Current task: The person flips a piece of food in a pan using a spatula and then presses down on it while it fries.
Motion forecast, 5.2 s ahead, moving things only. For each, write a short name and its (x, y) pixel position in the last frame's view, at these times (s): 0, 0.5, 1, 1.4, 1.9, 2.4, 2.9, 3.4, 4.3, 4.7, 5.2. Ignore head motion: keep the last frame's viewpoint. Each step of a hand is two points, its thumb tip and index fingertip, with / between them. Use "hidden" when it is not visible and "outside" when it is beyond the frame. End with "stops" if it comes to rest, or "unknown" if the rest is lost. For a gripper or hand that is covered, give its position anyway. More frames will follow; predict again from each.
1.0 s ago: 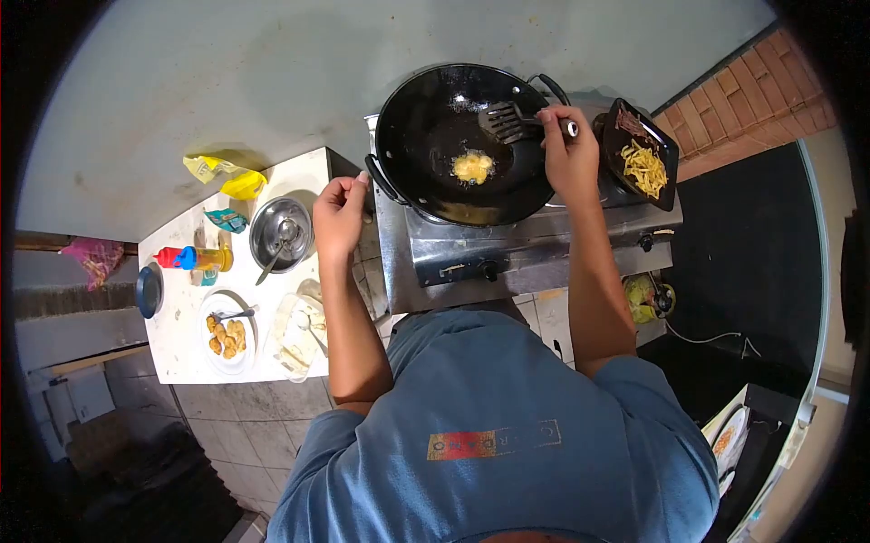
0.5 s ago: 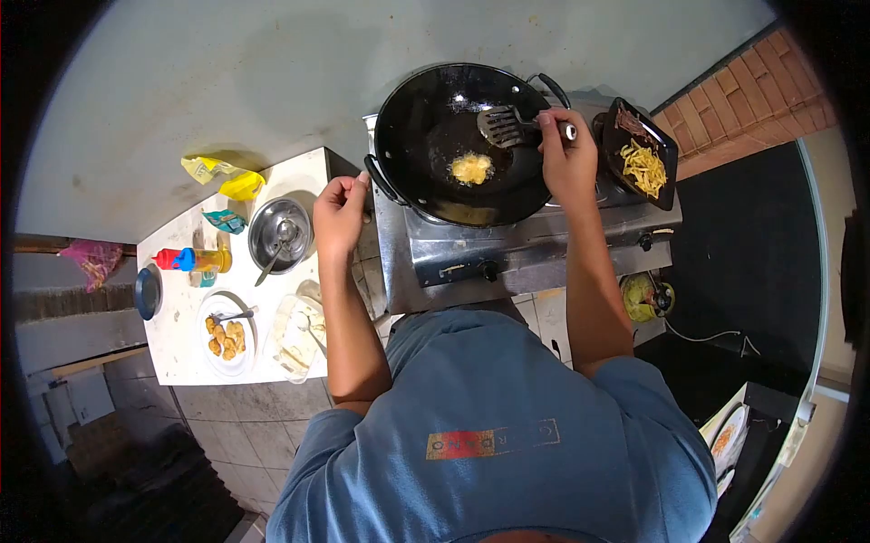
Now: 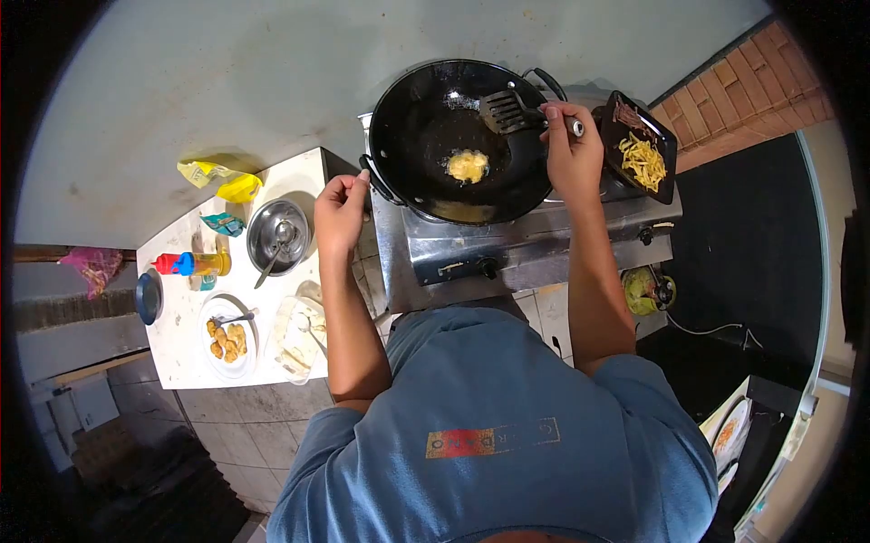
slotted spatula: (525, 115) (527, 120) (523, 129) (527, 153) (525, 127) (513, 133) (514, 132) (503, 117) (490, 128) (522, 127) (520, 129)
golden battered food piece: (466, 166) (466, 166) (466, 166) (466, 166) (454, 151) (454, 145) (460, 142) (437, 152) (448, 141) (458, 142) (458, 142)
right hand: (552, 110)/(549, 112) (558, 115)/(553, 115) (544, 119)/(543, 119) (533, 94)/(550, 115) (532, 92)/(545, 102) (534, 96)/(543, 105) (543, 86)/(548, 102) (539, 72)/(541, 88) (495, 108)/(503, 105) (534, 96)/(542, 97) (523, 93)/(541, 104)

